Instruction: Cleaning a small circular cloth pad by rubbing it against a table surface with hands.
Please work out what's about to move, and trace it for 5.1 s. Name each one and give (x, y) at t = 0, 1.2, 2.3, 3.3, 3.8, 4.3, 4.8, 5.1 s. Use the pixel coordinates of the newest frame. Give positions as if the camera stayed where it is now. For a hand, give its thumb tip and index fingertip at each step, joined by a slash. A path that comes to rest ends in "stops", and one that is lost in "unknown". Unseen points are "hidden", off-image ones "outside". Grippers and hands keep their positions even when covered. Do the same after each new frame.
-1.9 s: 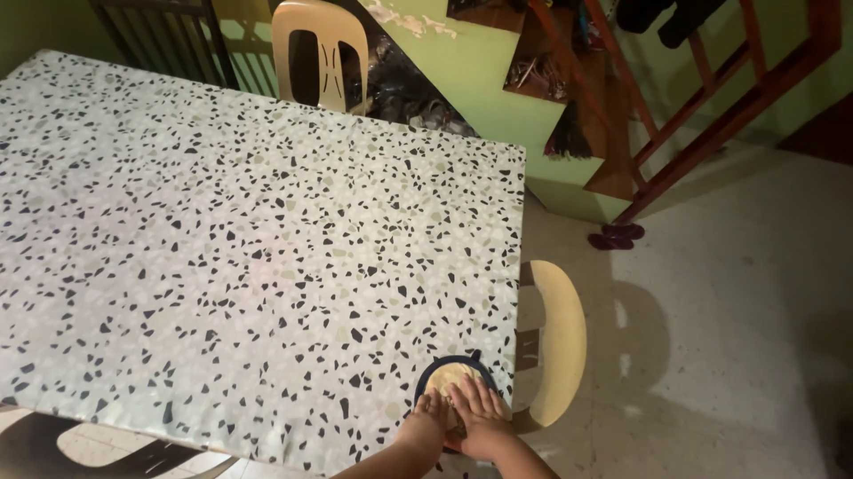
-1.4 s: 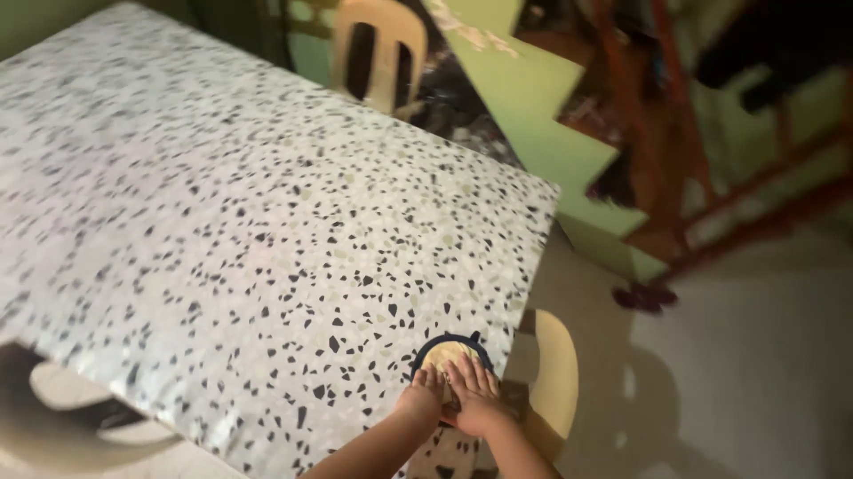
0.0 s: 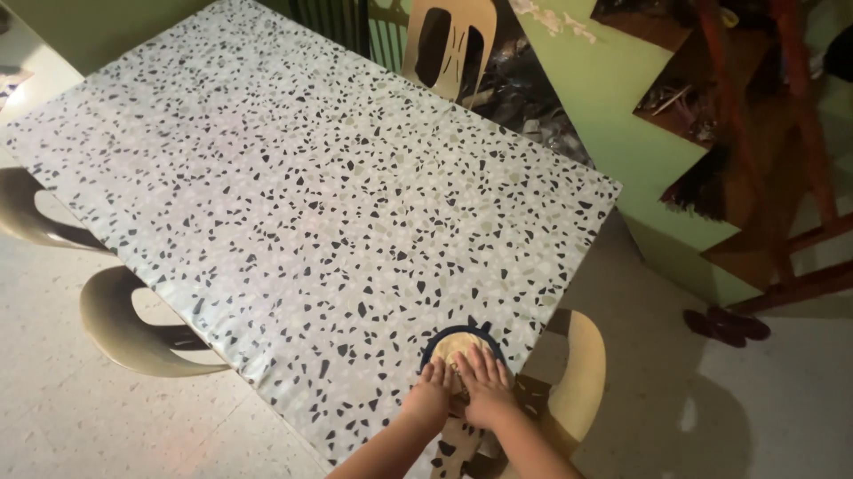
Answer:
round beige cloth pad with navy trim: (461, 362) (518, 302) (535, 290) (564, 237) (534, 303) (538, 289) (564, 227) (561, 210)
left hand: (442, 400)/(448, 364) (516, 348)/(507, 321) (533, 336)/(530, 300) (560, 267)/(558, 241) (551, 343)/(528, 316) (540, 331)/(530, 302) (578, 273)/(561, 241) (570, 242)/(557, 219)
right hand: (469, 404)/(459, 352) (540, 338)/(516, 297) (545, 326)/(530, 285) (575, 265)/(558, 229) (550, 348)/(526, 302) (560, 323)/(536, 280) (585, 255)/(561, 220) (581, 234)/(553, 203)

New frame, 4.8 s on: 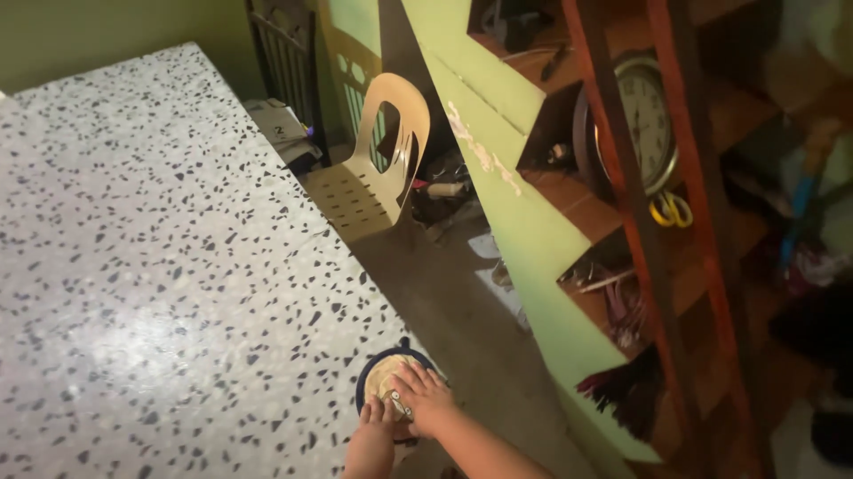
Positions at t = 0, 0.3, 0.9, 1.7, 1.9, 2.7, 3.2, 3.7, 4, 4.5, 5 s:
round beige cloth pad with navy trim: (397, 385) (402, 360) (399, 373) (365, 331) (357, 312) (361, 320) (415, 368) (371, 335) (342, 303) (324, 261) (342, 292)
left hand: (388, 456)/(388, 402) (395, 408)/(392, 372) (398, 417)/(389, 389) (360, 377)/(358, 346) (351, 355)/(350, 326) (361, 360)/(354, 332) (418, 407)/(406, 380) (378, 384)/(366, 350) (348, 356)/(337, 320) (324, 292)/(321, 272) (348, 328)/(336, 305)
right hand: (409, 430)/(394, 375) (417, 398)/(394, 350) (412, 414)/(391, 367) (381, 371)/(358, 326) (365, 350)/(348, 305) (373, 356)/(358, 311) (435, 405)/(410, 364) (391, 369)/(369, 333) (352, 338)/(339, 300) (334, 293)/(322, 258) (356, 327)/(338, 287)

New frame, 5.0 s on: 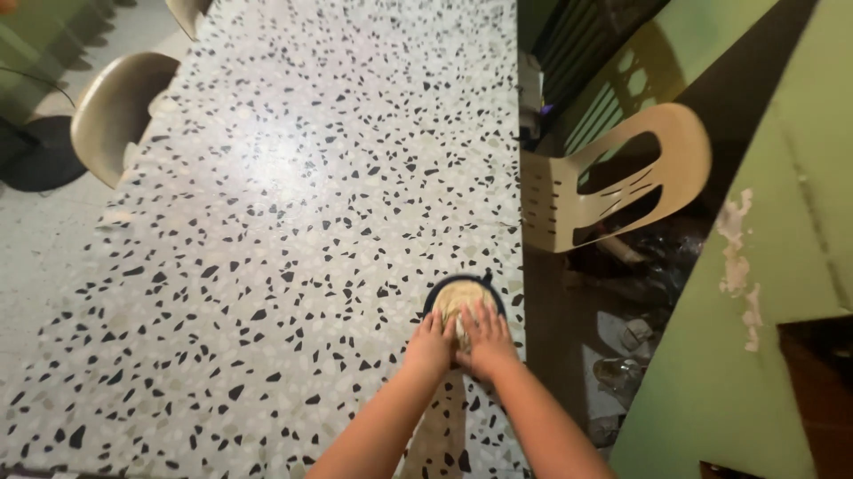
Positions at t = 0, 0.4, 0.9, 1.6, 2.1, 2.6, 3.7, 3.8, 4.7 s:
round beige cloth pad with navy trim: (465, 310) (471, 423) (467, 419) (468, 313) (470, 262) (472, 321) (483, 448) (484, 433) (497, 248)
left hand: (449, 348)/(451, 317) outside/(454, 429) outside/(454, 428) (465, 364)/(456, 320) (455, 298)/(458, 265) (459, 367)/(459, 322) outside/(474, 457) outside/(474, 440) (481, 279)/(490, 251)
right hand: (457, 354)/(465, 305) outside/(471, 421) outside/(471, 422) (464, 364)/(470, 313) (457, 305)/(470, 261) (460, 370)/(473, 319) outside/(485, 439) outside/(485, 426) (492, 279)/(498, 244)

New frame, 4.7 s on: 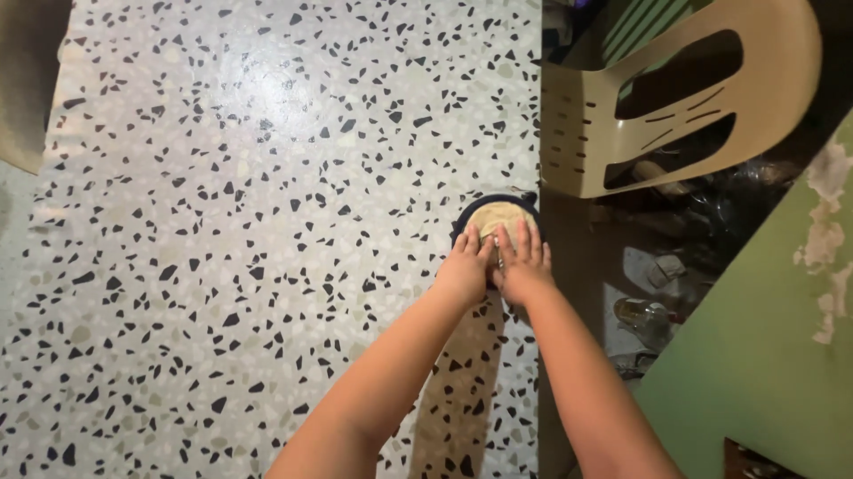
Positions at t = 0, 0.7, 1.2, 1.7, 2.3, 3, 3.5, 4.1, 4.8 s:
round beige cloth pad with navy trim: (498, 233) (501, 201) (484, 364) outside (318, 443) (334, 387) (474, 428) (481, 440) (449, 259)
left hand: (478, 275)/(489, 237) (479, 241)/(490, 205) (468, 423)/(473, 372) outside outside/(315, 455) (333, 428)/(330, 392) (465, 473)/(469, 432) outside/(478, 454) (439, 299)/(443, 265)
right hand: (492, 273)/(500, 226) (492, 240)/(502, 194) (482, 399)/(484, 352) outside outside/(314, 443) (345, 429)/(333, 383) (478, 474)/(478, 426) outside/(485, 434) (450, 296)/(449, 253)

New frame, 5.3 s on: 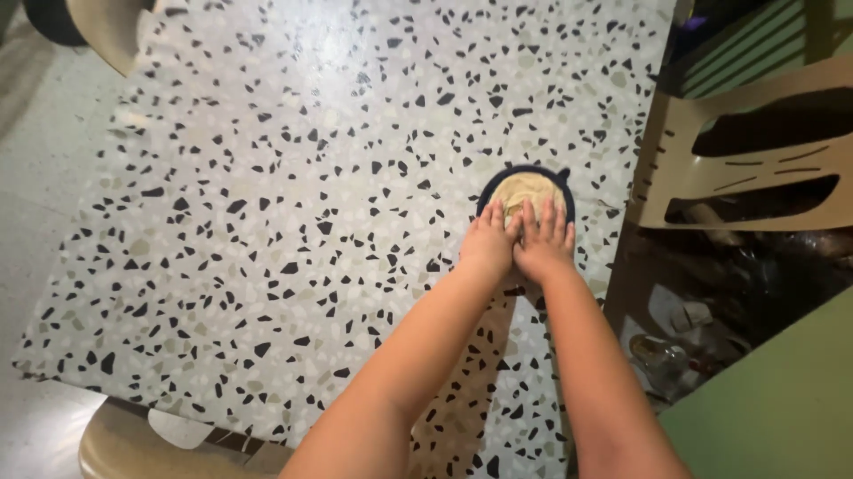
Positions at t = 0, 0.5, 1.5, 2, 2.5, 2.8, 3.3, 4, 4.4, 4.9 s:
round beige cloth pad with navy trim: (525, 206) (507, 337) (499, 477) (543, 363) (578, 272) (587, 264) (579, 312) outside (553, 451) (574, 342)
left hand: (505, 238)/(519, 209) (486, 376)/(500, 343) outside (507, 414)/(534, 368) (557, 313)/(569, 276) (566, 315)/(578, 272) (554, 364)/(577, 324) outside outside/(560, 474) (577, 399)/(597, 357)
right hand: (512, 235)/(528, 196) (497, 378)/(509, 330) outside/(501, 470) (526, 402)/(546, 359) (574, 318)/(582, 269) (577, 311)/(586, 263) (561, 359)/(590, 315) outside outside/(584, 448) (551, 374)/(589, 339)

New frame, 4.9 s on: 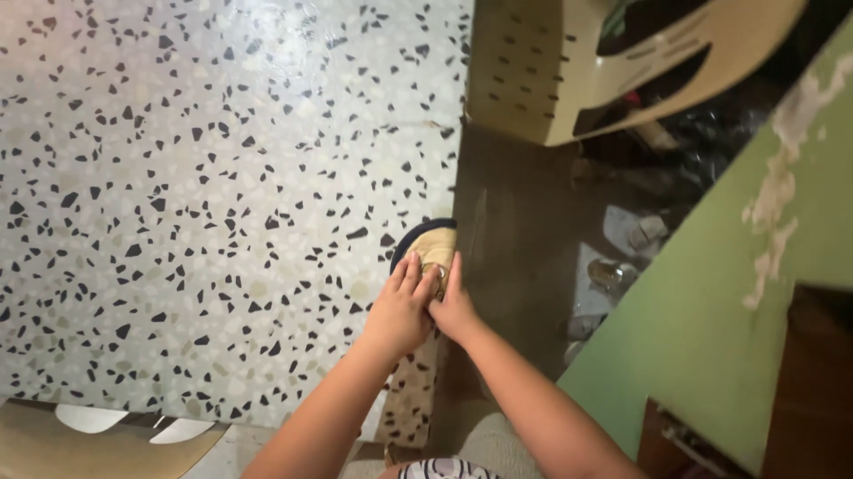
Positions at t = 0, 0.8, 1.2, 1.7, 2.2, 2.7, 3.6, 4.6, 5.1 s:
round beige cloth pad with navy trim: (429, 258) (431, 176) (423, 270) (426, 381) (451, 412) (468, 325) (481, 182) (475, 102) (484, 45)
left hand: (425, 309)/(434, 265) (429, 226)/(434, 177) (422, 327)/(424, 280) (423, 457)/(425, 405) outside/(455, 433) (479, 380)/(476, 333) (483, 231)/(487, 184) (471, 139)/(483, 99) (482, 85)/(492, 44)
right hand: (427, 294)/(460, 253) (427, 214)/(458, 175) (425, 306)/(456, 261) (428, 410)/(463, 364) (458, 435)/(485, 388) (472, 354)/(485, 313) (477, 213)/(483, 184) (471, 124)/(480, 106) (480, 66)/(487, 51)

